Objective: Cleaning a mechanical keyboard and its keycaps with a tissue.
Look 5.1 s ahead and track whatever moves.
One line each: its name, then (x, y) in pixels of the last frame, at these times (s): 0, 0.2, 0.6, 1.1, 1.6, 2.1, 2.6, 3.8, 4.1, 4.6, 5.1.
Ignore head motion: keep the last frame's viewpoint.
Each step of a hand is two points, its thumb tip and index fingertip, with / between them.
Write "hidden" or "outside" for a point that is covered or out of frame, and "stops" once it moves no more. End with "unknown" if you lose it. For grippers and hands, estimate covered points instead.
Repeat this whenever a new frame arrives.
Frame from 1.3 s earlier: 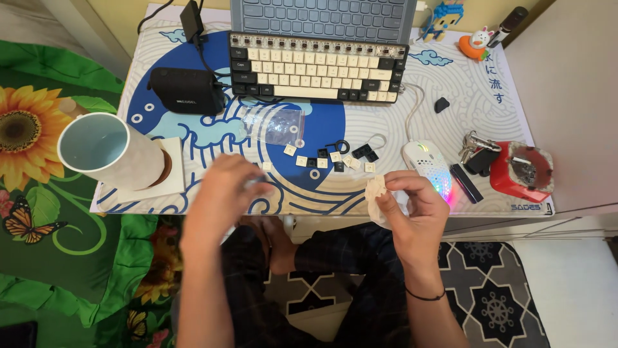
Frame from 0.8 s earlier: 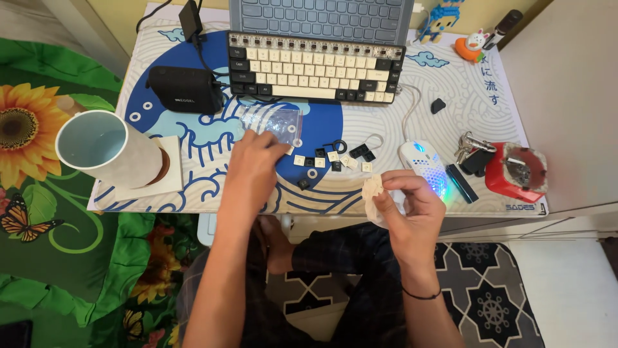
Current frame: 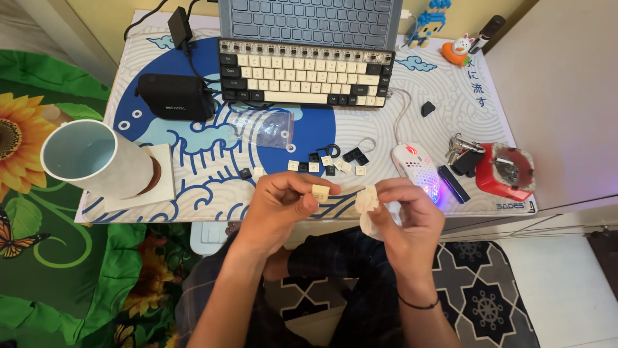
crumpled white tissue: (371, 209) (351, 218) (347, 217) (364, 217) (363, 217) (373, 221) (353, 231) (375, 236) (376, 230) (355, 233) (368, 220)
cream keycap: (321, 193) (336, 202) (340, 207) (351, 214) (345, 219) (348, 213) hidden hidden (362, 223) (356, 217) (350, 211)
left hand: (317, 199)/(314, 198) (331, 212)/(327, 199) (343, 218)/(343, 206) (346, 219)/(345, 209) (344, 222)/(346, 210) (348, 228)/(344, 200) (341, 225)/(347, 213) (361, 241)/(359, 219) (355, 226)/(365, 209) (354, 228)/(353, 204) (343, 216)/(354, 203)
right hand: (370, 206)/(382, 197) (355, 216)/(371, 212) (351, 214)/(363, 209) (368, 211)/(379, 204) (368, 210)/(377, 205) (379, 222)/(387, 211) (357, 227)/(367, 222) (376, 233)/(388, 227) (376, 226)/(383, 214) (357, 230)/(365, 221) (371, 220)/(380, 212)

